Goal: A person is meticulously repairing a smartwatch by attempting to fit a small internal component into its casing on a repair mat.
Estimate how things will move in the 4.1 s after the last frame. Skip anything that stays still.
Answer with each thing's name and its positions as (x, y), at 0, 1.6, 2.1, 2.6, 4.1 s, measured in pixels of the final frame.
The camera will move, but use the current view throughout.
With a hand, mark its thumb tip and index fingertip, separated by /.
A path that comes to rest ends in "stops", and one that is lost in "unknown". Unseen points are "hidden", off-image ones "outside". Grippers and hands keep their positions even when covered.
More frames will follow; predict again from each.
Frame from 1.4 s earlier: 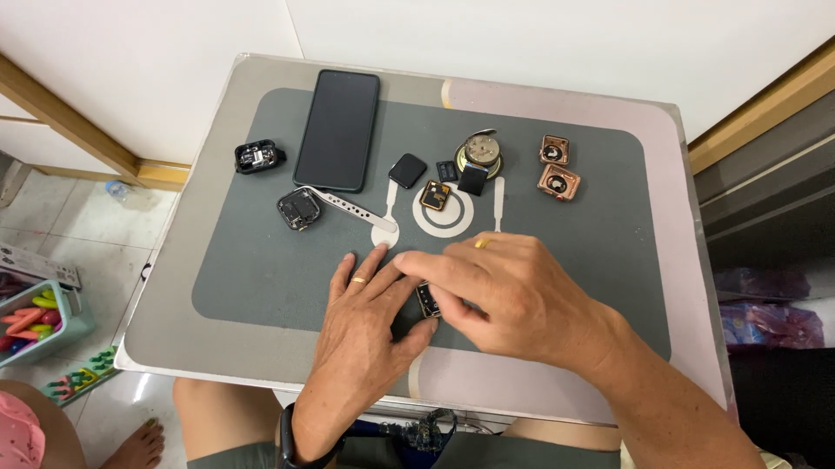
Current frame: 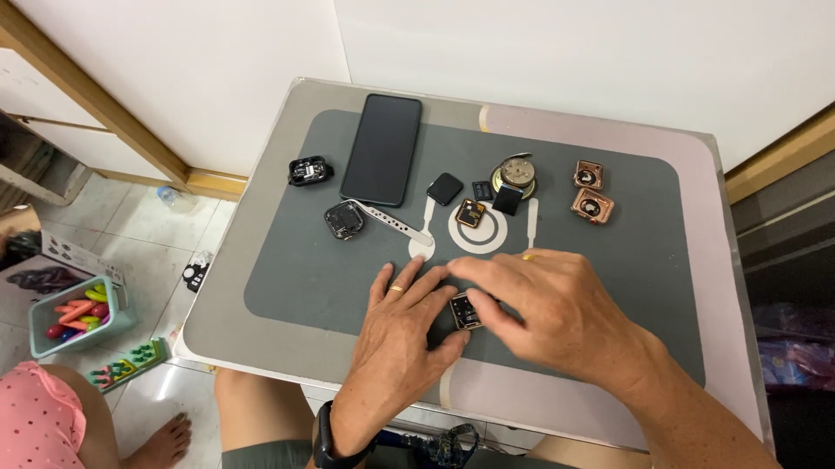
gold-rimmed open smartwatch body: (466, 310) (459, 310) (458, 313) (447, 324) (312, 254)
black open smartwatch body: (343, 219) (343, 219) (343, 219) (343, 219) (475, 303)
left hand: (460, 333)/(456, 296) (461, 330)/(452, 295) (459, 330)/(450, 296) (450, 341)/(440, 307) (471, 327)/(470, 300)

